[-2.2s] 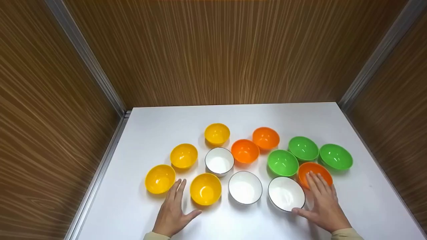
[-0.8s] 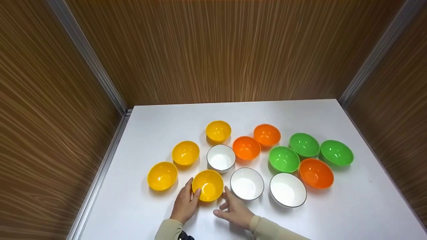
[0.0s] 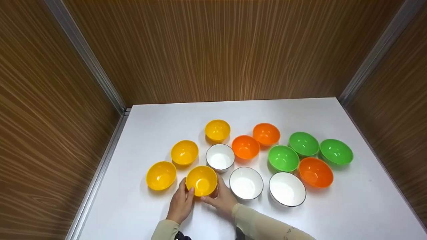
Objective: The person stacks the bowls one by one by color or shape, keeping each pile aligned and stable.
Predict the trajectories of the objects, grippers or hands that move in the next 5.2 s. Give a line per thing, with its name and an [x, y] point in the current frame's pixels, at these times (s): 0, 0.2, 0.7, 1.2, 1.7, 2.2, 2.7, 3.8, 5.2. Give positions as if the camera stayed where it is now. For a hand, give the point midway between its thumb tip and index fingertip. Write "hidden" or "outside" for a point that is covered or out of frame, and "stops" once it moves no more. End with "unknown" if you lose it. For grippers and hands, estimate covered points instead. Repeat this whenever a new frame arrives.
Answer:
yellow plastic bowl: [202, 181] [199, 180] [194, 175] [193, 175] [193, 174] [192, 174] [193, 174] [194, 175] [196, 177]
yellow plastic bowl: [161, 176] [161, 176] [161, 176] [161, 176] [161, 176] [162, 176] [163, 175] [170, 167] [193, 172]
left hand: [194, 180] [193, 180] [189, 181] [190, 181] [186, 181] [169, 173] [168, 173] [173, 166] [197, 171]
right hand: [210, 182] [207, 180] [203, 176] stops

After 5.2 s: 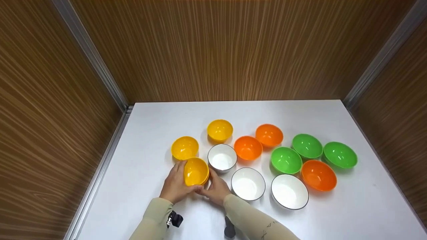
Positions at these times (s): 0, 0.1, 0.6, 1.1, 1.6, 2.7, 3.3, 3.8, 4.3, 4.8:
left hand: [198, 171] [199, 171] [198, 171] [198, 172] [189, 157] [173, 145] [178, 149] [180, 150] [178, 149] [176, 145]

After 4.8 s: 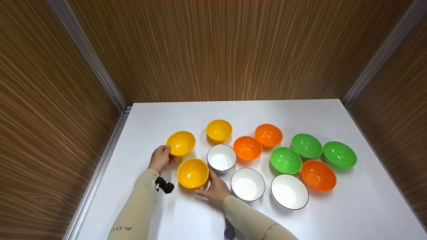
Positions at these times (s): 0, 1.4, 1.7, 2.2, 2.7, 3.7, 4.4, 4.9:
yellow plastic bowl: [180, 144] [186, 160] [188, 165] [193, 172] stops
left hand: [175, 146] [177, 155] [179, 158] [184, 161] [182, 160] [194, 172] stops

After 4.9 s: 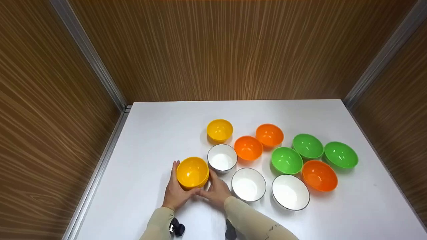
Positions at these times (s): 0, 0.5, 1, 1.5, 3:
right hand: [204, 176] [204, 177] [208, 180] [208, 207] [237, 130]

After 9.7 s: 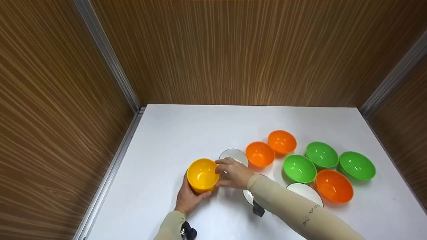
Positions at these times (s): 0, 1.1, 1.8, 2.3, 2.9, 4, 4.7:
yellow plastic bowl: hidden [203, 183] [199, 169] stops
yellow plastic bowl: hidden [203, 179] [199, 167] stops
yellow plastic bowl: hidden [203, 176] [199, 163] stops
yellow plastic bowl: [204, 175] [203, 171] [199, 159] stops
white bowl with dark rim: [250, 196] [250, 196] [250, 196] [250, 196] [268, 197] [268, 196] [257, 201]
left hand: [205, 178] [203, 173] [199, 161] [198, 161] [210, 154] [255, 193] [251, 196]
right hand: [219, 178] [265, 163] [268, 168] [266, 173] [271, 182] [272, 192] [266, 196]

